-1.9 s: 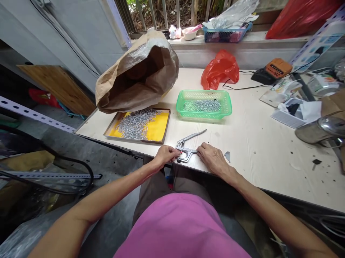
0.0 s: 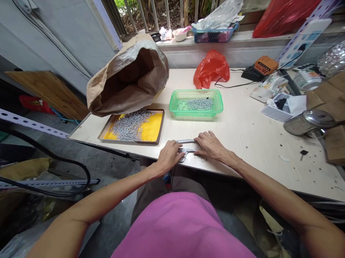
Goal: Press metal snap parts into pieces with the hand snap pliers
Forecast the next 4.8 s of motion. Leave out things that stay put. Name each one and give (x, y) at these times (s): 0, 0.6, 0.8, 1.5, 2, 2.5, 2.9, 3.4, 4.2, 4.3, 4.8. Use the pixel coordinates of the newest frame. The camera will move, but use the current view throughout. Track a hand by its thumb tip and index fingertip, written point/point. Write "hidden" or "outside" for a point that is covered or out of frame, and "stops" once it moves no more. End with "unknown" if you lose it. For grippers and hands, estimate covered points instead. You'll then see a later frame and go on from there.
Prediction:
silver hand snap pliers: (187, 149) (194, 150) (195, 148) (182, 151) (175, 155) (179, 153) (179, 153) (179, 153) (181, 153) stops
left hand: (183, 153)/(183, 148) (193, 152)/(191, 149) (192, 152)/(192, 146) (199, 185)/(200, 177) (140, 130)/(139, 132) (141, 127)/(142, 129) (141, 127)/(143, 129) (166, 146)/(164, 147) (176, 156)/(167, 158) stops
right hand: (194, 153)/(196, 143) (198, 152)/(200, 152) (198, 153)/(199, 147) (170, 156)/(171, 157) (183, 104)/(183, 100) (189, 157)/(188, 157) (190, 157)/(189, 158) (190, 157)/(191, 159) (191, 157)/(192, 158) (191, 157)/(192, 158) (189, 161)/(189, 138)

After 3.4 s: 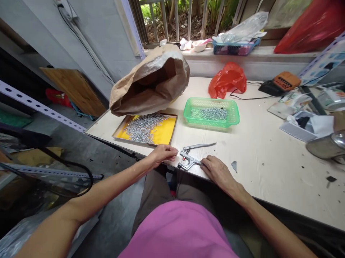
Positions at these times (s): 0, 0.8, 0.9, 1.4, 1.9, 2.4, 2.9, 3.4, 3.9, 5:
silver hand snap pliers: (192, 160) (194, 160) (194, 159) (195, 159) (194, 158) (204, 157) (206, 156) (191, 156) (189, 158) (192, 157)
left hand: (180, 151)/(177, 151) (188, 162)/(179, 163) (188, 162)/(179, 164) (188, 162)/(181, 164) (185, 162)/(179, 165) (198, 163)/(202, 148) (203, 158)/(201, 158) (207, 172)/(213, 170) (200, 177)/(204, 180) (168, 138)/(169, 138)
right hand: (203, 165)/(203, 167) (203, 165)/(204, 166) (204, 165)/(204, 166) (201, 169)/(202, 146) (202, 162)/(201, 146) (206, 168)/(208, 152) (207, 157)/(208, 159) (211, 143)/(211, 143) (175, 161)/(176, 162) (201, 162)/(201, 164)

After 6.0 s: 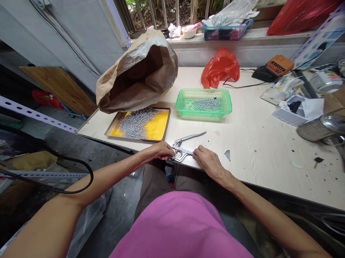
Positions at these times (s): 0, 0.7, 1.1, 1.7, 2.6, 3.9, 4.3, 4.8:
silver hand snap pliers: (186, 151) (185, 150) (185, 151) (194, 147) (182, 149) (180, 153) (184, 151) (185, 151)
left hand: (179, 157)/(173, 157) (180, 157)/(172, 157) (179, 157)/(172, 157) (190, 154)/(193, 142) (196, 159)/(200, 158) (149, 120)/(151, 123) (172, 147)/(171, 150) (179, 156)/(173, 158)
right hand: (195, 154)/(196, 156) (194, 154)/(195, 151) (196, 158)/(193, 133) (197, 155)/(197, 143) (202, 142)/(201, 140) (192, 115)/(192, 111) (193, 155)/(194, 157) (194, 154)/(195, 155)

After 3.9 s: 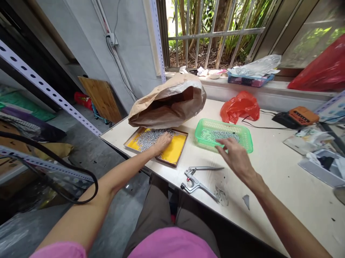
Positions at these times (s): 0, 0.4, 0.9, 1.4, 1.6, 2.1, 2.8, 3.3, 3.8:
silver hand snap pliers: (198, 183) (200, 181) (201, 181) (201, 180) (202, 180) (214, 182) (199, 177) (197, 180) (197, 180)
left hand: (169, 139)/(170, 142) (188, 173)/(186, 176) (194, 185)/(187, 186) (195, 184)/(186, 186) (197, 184)/(195, 179) (214, 187)/(212, 178) (215, 198)/(218, 197) (209, 202)/(213, 200) (171, 140)/(170, 143)
right hand: (217, 147)/(215, 142) (210, 188)/(210, 190) (211, 187)/(211, 188) (210, 189)/(212, 169) (210, 187)/(213, 176) (218, 187)/(220, 185) (211, 169)/(210, 168) (184, 172)/(185, 174) (217, 156)/(214, 150)

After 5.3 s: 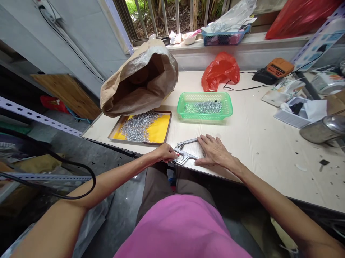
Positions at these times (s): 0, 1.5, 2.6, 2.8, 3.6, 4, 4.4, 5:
left hand: (180, 159)/(173, 160) (199, 157)/(202, 154) (151, 129)/(152, 130) (149, 126)/(149, 129) (179, 153)/(179, 156) (180, 154)/(178, 157) (181, 154)/(177, 158) (181, 158)/(176, 160)
right hand: (195, 163)/(197, 139) (204, 152)/(205, 147) (194, 107)/(195, 104) (198, 119)/(199, 115) (200, 158)/(198, 160) (200, 157)/(200, 160) (201, 158)/(199, 160) (198, 162)/(198, 144)

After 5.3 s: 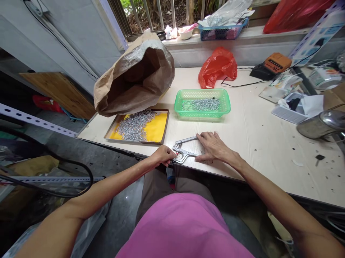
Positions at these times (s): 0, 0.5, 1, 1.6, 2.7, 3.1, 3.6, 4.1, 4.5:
silver hand snap pliers: (186, 152) (189, 151) (198, 152) (184, 152) (181, 154) (182, 154) (184, 153) stops
left hand: (179, 157)/(175, 160) (185, 156)/(185, 150) (198, 157)/(197, 150) (201, 162)/(205, 159) (141, 126)/(143, 129) (144, 127)/(146, 131) (169, 147)/(167, 149) (175, 153)/(175, 155) (177, 154)/(174, 158)
right hand: (196, 160)/(197, 137) (197, 156)/(199, 148) (201, 157)/(203, 152) (204, 144)/(204, 142) (195, 100)/(197, 95) (194, 150)/(192, 151) (195, 156)/(192, 156) stops

